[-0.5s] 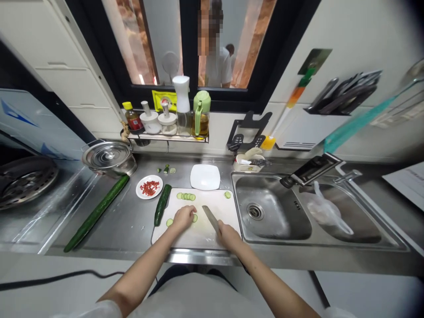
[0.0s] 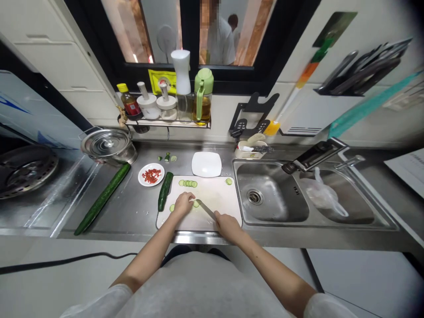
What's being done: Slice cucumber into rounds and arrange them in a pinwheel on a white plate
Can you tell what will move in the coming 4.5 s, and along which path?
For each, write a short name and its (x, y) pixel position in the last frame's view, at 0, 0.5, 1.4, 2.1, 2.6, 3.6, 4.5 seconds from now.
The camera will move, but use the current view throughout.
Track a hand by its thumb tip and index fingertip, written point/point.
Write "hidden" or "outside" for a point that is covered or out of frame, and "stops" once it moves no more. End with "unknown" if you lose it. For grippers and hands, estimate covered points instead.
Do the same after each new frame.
kitchen knife: (208, 211) (205, 211) (205, 211) (211, 218) (221, 204) (217, 202) (217, 204)
cucumber slice: (196, 204) (196, 205) (197, 203) (197, 204) (199, 205) (176, 206) hidden
left hand: (191, 202)/(194, 198) (192, 203)/(195, 199) (193, 203)/(196, 199) (193, 202)/(195, 199) (194, 204)/(197, 203) (171, 206)/(173, 204) (191, 187)/(193, 180)
right hand: (220, 221)/(217, 218) (217, 221)/(214, 219) (218, 224)/(212, 219) (225, 232)/(221, 228) (227, 214)/(227, 211) (224, 213)/(224, 212) (225, 215)/(224, 212)

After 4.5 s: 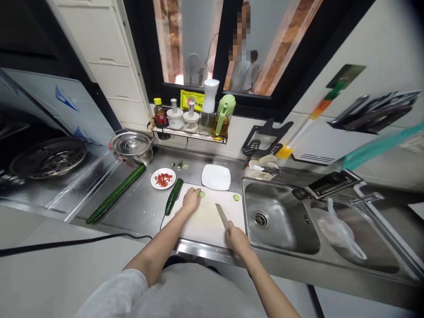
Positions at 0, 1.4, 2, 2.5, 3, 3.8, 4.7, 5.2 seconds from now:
kitchen knife: (223, 217) (209, 222) (206, 221) (207, 221) (206, 221) (209, 225) (224, 219) (223, 218)
cucumber slice: (202, 194) (197, 213) (198, 213) (198, 213) (198, 214) (198, 213) (187, 211) (178, 214)
left hand: (199, 196)/(201, 190) (194, 210)/(196, 208) (195, 210)/(196, 209) (195, 210)/(197, 209) (195, 210)/(197, 209) (195, 210)/(196, 209) (183, 210)/(184, 208) (174, 211)/(176, 211)
right hand: (230, 230)/(228, 227) (220, 234)/(217, 231) (218, 234)/(215, 230) (219, 233)/(215, 230) (219, 232)/(214, 229) (224, 243)/(219, 237) (231, 231)/(231, 227) (229, 231)/(229, 228)

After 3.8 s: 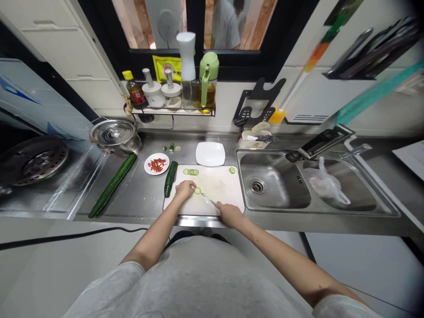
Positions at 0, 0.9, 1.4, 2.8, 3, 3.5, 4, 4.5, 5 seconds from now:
kitchen knife: (209, 200) (223, 191) (222, 191) (222, 191) (221, 192) (220, 192) (207, 198) stops
cucumber slice: (197, 191) (186, 191) (178, 194) hidden hidden hidden hidden hidden hidden
cucumber slice: (196, 172) (196, 172) (196, 172) (197, 172) (197, 174) (197, 191) stops
left hand: (194, 189)/(195, 187) (182, 190)/(183, 189) (174, 192)/(176, 193) (195, 171)/(197, 170) (193, 173)/(196, 173) (193, 190)/(195, 187) stops
right hand: (224, 213)/(219, 208) (230, 202)/(230, 198) (229, 201)/(229, 199) (229, 203)/(228, 199) (230, 203)/(228, 200) (229, 204)/(227, 200) (218, 208)/(214, 205) stops

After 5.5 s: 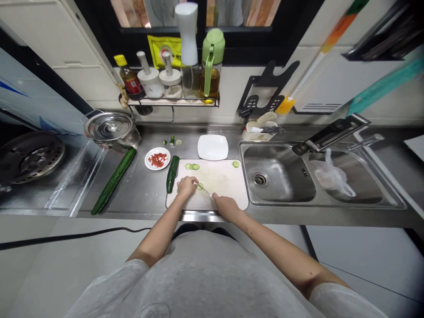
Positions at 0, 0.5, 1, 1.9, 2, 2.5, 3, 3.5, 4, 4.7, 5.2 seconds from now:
kitchen knife: (207, 193) (209, 193) (215, 199) (220, 191) (221, 191) (221, 192) (222, 191) (222, 191) (222, 192) (214, 195) (212, 194)
cucumber slice: (200, 186) (200, 186) (201, 187) (181, 190) (182, 190) (181, 189) hidden hidden hidden (180, 190) (180, 190)
cucumber slice: (196, 167) (196, 167) (196, 167) (196, 167) (196, 167) (196, 167) (196, 167) (197, 167) (202, 183) (202, 187) (202, 187)
left hand: (196, 184)/(198, 183) (195, 184)/(197, 183) (197, 186)/(198, 184) (178, 190)/(179, 189) (177, 189)/(179, 189) (179, 187)/(181, 185) (195, 168)/(195, 163) (195, 166)/(197, 165) (199, 183)/(200, 180) (196, 184)/(200, 184) (196, 184)/(200, 184)
right hand: (221, 202)/(216, 200) (223, 204)/(218, 201) (228, 210)/(225, 206) (230, 201)/(230, 199) (230, 201)/(230, 200) (231, 202)/(230, 200) (231, 202)/(230, 200) (231, 202)/(230, 201) (231, 201)/(230, 200) (224, 204)/(222, 202) (224, 203)/(220, 201)

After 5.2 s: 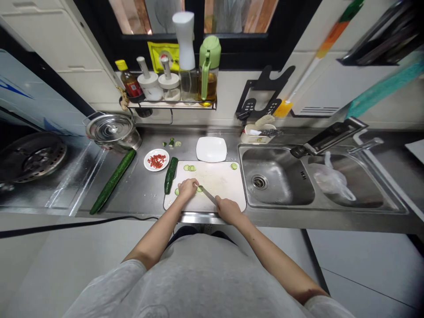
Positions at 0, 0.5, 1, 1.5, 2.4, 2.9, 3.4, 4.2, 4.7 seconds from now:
kitchen knife: (209, 196) (209, 196) (208, 195) (207, 194) (214, 199) (221, 187) stops
cucumber slice: (200, 189) (200, 189) (200, 189) (200, 188) (200, 188) (202, 189) (180, 191) (181, 191) hidden
left hand: (194, 186)/(198, 185) (194, 187)/(198, 185) (194, 186)/(198, 186) (194, 187)/(198, 185) (195, 187)/(198, 185) (197, 188)/(199, 187) (176, 191)/(177, 189) (178, 184)/(179, 185) (188, 169)/(191, 166)
right hand: (220, 205)/(217, 203) (221, 205)/(217, 202) (221, 205)/(216, 202) (220, 206)/(216, 203) (226, 209)/(224, 207) (229, 199)/(229, 197) stops

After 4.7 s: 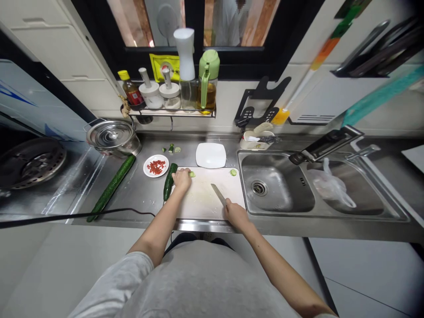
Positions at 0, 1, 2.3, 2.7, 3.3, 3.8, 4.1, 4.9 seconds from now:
kitchen knife: (219, 195) (219, 195) (218, 196) (206, 201) (204, 201) (202, 200) (202, 199) (213, 206)
cucumber slice: (192, 174) (194, 175) (197, 194) stops
left hand: (187, 175)/(190, 172) (190, 176)/(192, 173) (193, 189)/(197, 187) (191, 192)/(195, 189) stops
right hand: (228, 207)/(226, 205) (228, 207)/(227, 205) (228, 208)/(226, 205) (217, 212)/(214, 209) (216, 213)/(212, 209) (215, 211)/(211, 208) (216, 212)/(211, 207) (223, 217)/(223, 215)

